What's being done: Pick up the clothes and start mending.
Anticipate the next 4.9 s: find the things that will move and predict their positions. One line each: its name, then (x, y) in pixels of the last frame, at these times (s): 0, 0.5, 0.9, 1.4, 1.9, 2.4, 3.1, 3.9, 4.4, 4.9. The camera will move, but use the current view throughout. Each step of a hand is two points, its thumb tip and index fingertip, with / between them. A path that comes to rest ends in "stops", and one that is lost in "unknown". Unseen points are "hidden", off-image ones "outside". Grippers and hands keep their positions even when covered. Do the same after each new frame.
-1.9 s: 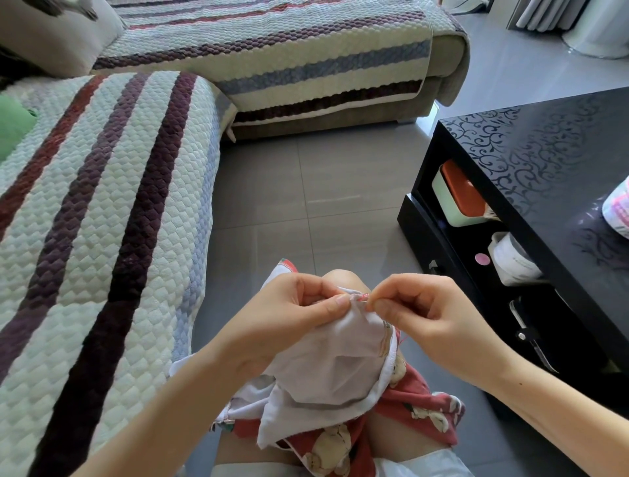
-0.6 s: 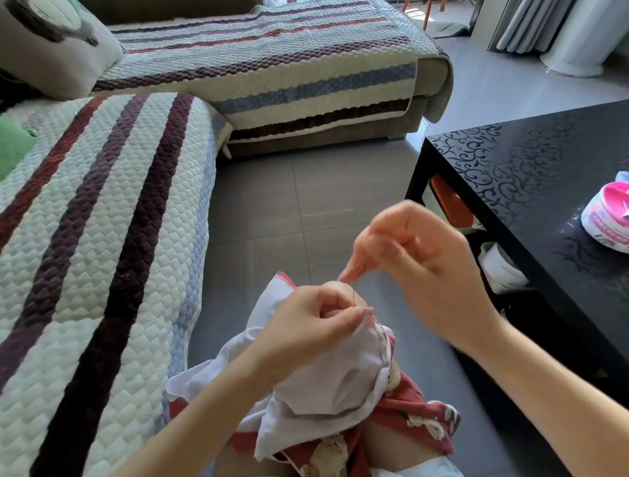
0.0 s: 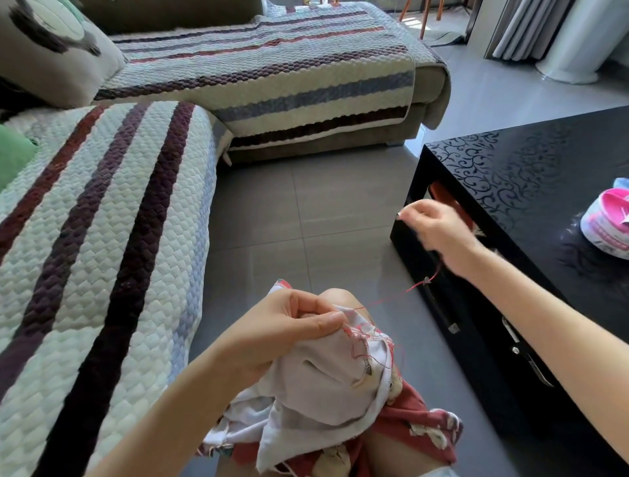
sewing needle with red thread: (399, 215) (369, 265) (380, 265) (375, 256) (346, 304) (357, 304) (352, 314) (372, 282) stops
left hand: (354, 319)/(350, 332) (345, 316)/(354, 330) (344, 317)/(352, 330) (335, 308)/(344, 324) (324, 299)/(338, 309) (346, 320)/(343, 306) (331, 334)/(351, 329) (320, 353)/(352, 330) (321, 364)/(366, 313) (351, 328)/(363, 320)
right hand: (399, 214)/(398, 222) (369, 273)/(375, 280) (379, 264)/(378, 265) (376, 253)/(386, 263) (341, 302)/(351, 304) (342, 304)/(348, 312) (351, 316)/(355, 321) (378, 285)/(377, 289) (355, 299)/(327, 277) (348, 295)/(354, 304)

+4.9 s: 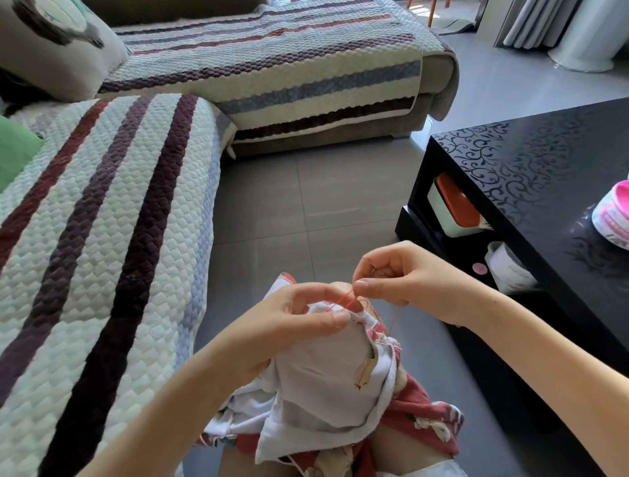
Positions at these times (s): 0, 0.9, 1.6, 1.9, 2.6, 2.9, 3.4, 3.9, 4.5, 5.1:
sewing needle with red thread: (374, 272) (407, 180) (366, 294) (372, 270) (381, 295) (419, 300) (424, 323) (425, 321) (447, 300) (442, 294)
left hand: (354, 321)/(366, 314) (347, 334)/(343, 330) (344, 315)/(346, 322) (371, 344)/(356, 344) (363, 326)/(357, 335) (346, 329)/(348, 339) (353, 343)/(344, 353) (338, 333)/(323, 331) (353, 318)/(344, 339) (372, 317)/(374, 333)
right hand: (351, 288)/(357, 297) (407, 187)/(406, 192) (342, 305)/(333, 317) (340, 303)/(355, 307) (349, 320)/(352, 321) (383, 346)/(400, 349) (384, 345)/(397, 356) (398, 319)/(407, 327) (405, 309)/(420, 321) (410, 314)/(422, 324)

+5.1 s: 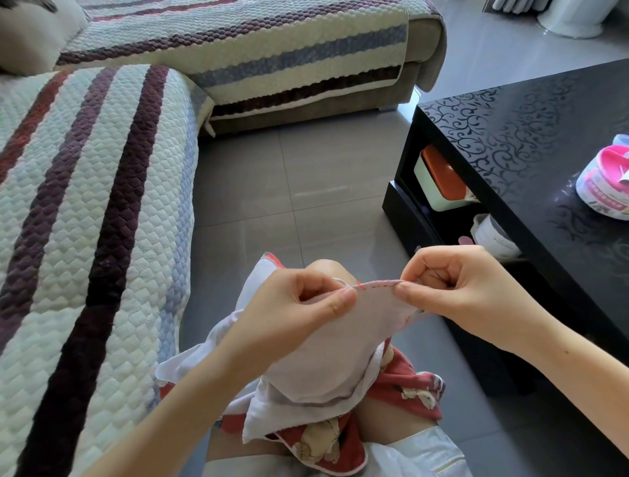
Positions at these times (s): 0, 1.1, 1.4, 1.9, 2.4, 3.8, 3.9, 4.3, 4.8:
sewing needle with red thread: (425, 266) (364, 287) (362, 290) (359, 293) (359, 290) (356, 278) (343, 269) (350, 269) (397, 177)
left hand: (353, 292)/(355, 309) (347, 287)/(361, 292) (347, 292)/(359, 297) (352, 295)/(362, 303) (343, 289)/(357, 299) (354, 280)/(361, 293) (356, 278)/(365, 290) (364, 275)/(371, 285) (341, 300)/(349, 302)
right hand: (392, 288)/(404, 298) (381, 290)/(378, 301) (375, 289)/(377, 302) (369, 291)/(372, 305) (369, 291)/(371, 308) (367, 289)/(373, 297) (355, 281)/(360, 289) (353, 265)/(349, 272) (396, 198)/(404, 195)

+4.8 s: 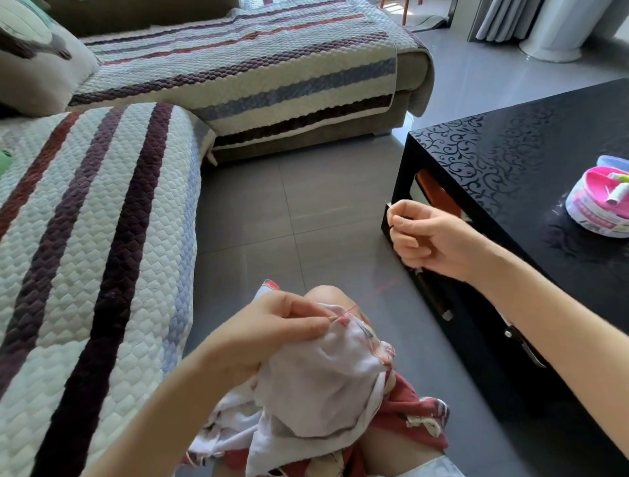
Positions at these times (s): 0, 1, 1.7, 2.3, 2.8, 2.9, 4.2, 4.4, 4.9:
red and white patterned garment: (316, 395) (304, 403) (302, 400) (303, 397) (301, 399) (301, 397) (294, 396) (295, 394) (295, 403)
sewing needle with red thread: (389, 207) (392, 223) (451, 205) (375, 251) (366, 317) (364, 318) (330, 319) (351, 252) (383, 230)
left hand: (339, 329)/(347, 331) (306, 347)/(323, 346) (297, 349)/(310, 347) (274, 343)/(289, 338) (273, 346)/(289, 340) (271, 346)/(288, 338) (288, 337)/(307, 334) (294, 333)/(316, 329) (307, 339)/(330, 339)
right hand: (389, 226)/(397, 224) (383, 227)/(405, 227) (482, 224)/(481, 222) (375, 268)/(364, 267) (360, 324)/(358, 315) (359, 325)/(359, 317) (327, 326)/(329, 327) (351, 256)/(354, 261) (388, 233)/(387, 238)

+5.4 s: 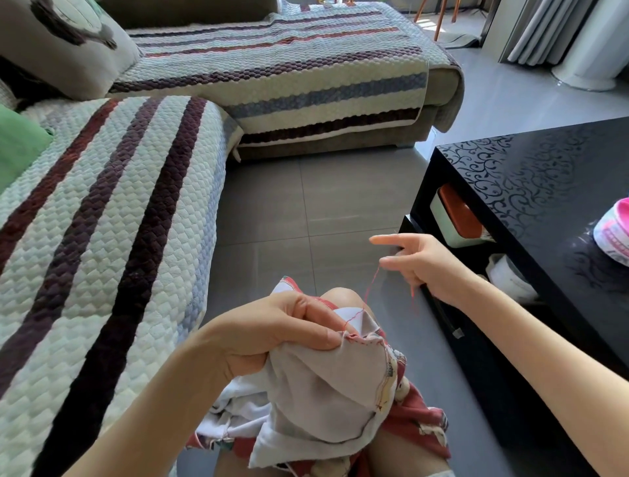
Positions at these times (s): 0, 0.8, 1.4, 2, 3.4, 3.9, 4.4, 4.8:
red and white patterned garment: (320, 397) (328, 397) (327, 396) (338, 386) (338, 391) stops
sewing needle with red thread: (381, 264) (365, 326) (382, 308) (428, 315) (378, 319) (362, 320) stops
left hand: (340, 343)/(360, 346) (385, 376)/(350, 375) (392, 371)/(382, 372) (364, 312)/(379, 330) (358, 322)/(359, 336) (351, 319)/(353, 331) (350, 326)/(354, 339) (353, 319)/(347, 342)
right hand: (376, 263)/(368, 242) (347, 298)/(375, 312) (361, 292)/(356, 274) (385, 355)/(417, 362) (381, 318)/(385, 334) (372, 323)/(374, 336) (380, 330)/(379, 346) (372, 327)/(374, 343)

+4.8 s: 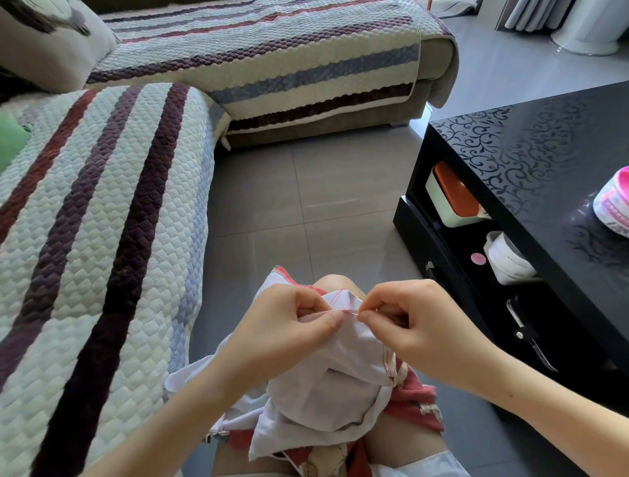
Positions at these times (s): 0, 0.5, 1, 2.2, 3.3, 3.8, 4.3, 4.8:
red and white patterned garment: (324, 384) (324, 383) (326, 382) (323, 383) (317, 383) (317, 382) (312, 385) (315, 387)
sewing needle with red thread: (352, 313) (355, 315) (354, 311) (374, 269) (343, 322) (351, 285) (409, 250) (340, 322)
left hand: (342, 308)/(336, 332) (345, 318)/(351, 330) (350, 313)/(353, 331) (354, 298)/(356, 322) (330, 336)/(342, 341) (331, 339)/(341, 348) (322, 340)/(335, 347) (333, 338)/(348, 348)
right hand: (360, 316)/(363, 332) (366, 318)/(364, 326) (359, 314)/(356, 324) (375, 233)/(372, 248) (343, 314)/(332, 316) (352, 287)/(354, 290) (411, 264)/(404, 250) (332, 319)/(340, 326)

